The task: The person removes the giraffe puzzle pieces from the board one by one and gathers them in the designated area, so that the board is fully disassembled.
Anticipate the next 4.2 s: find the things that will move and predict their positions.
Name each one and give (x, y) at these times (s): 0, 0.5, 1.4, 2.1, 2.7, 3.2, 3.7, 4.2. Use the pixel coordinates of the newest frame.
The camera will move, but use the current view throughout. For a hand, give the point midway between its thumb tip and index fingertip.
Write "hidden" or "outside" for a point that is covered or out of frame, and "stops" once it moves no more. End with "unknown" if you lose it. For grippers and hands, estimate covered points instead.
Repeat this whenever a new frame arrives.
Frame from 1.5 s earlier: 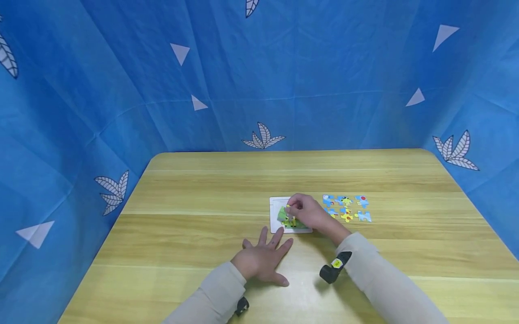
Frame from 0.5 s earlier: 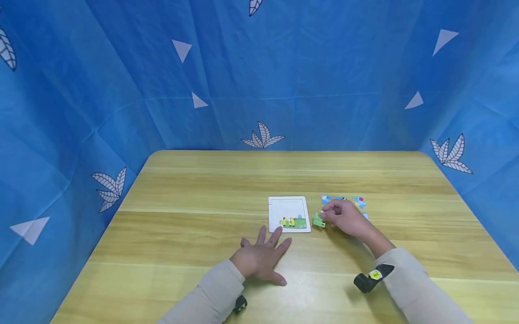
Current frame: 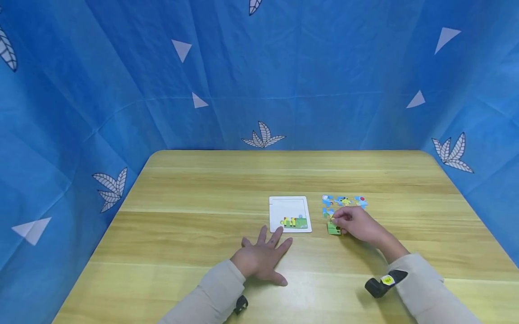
right hand: (333, 220) (332, 221) (332, 220) (330, 218) (316, 214) (300, 216) (293, 217) (293, 221)

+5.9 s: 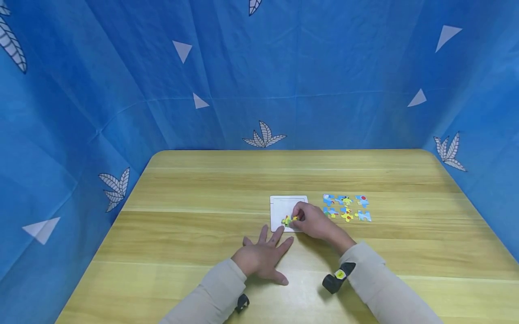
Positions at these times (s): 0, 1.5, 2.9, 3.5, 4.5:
puzzle piece with yellow giraffe legs: (289, 221) (334, 219) (346, 230) (344, 230) (351, 229)
right hand: (294, 221) (339, 217) (350, 226) (350, 225) (346, 217)

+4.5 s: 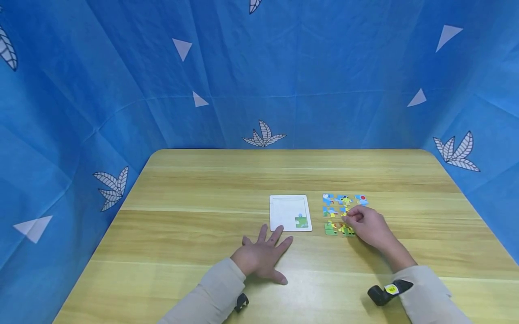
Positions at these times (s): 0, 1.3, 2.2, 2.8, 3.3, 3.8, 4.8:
green and light blue corner puzzle piece: (302, 221) (301, 219) (301, 219) (300, 220) (299, 217) (300, 218) (331, 212)
right hand: (345, 217) (299, 218) (298, 221) (298, 221) (298, 219) (300, 214) (333, 206)

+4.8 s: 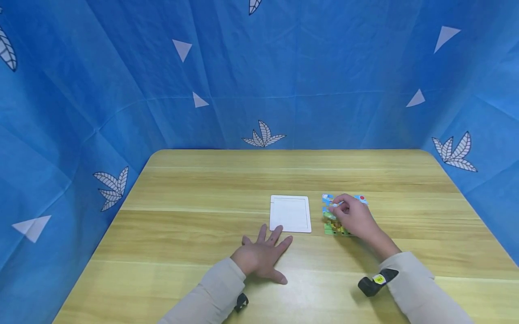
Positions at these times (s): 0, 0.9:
green and light blue corner puzzle piece: (330, 212) (362, 227)
right hand: (332, 206) (362, 218)

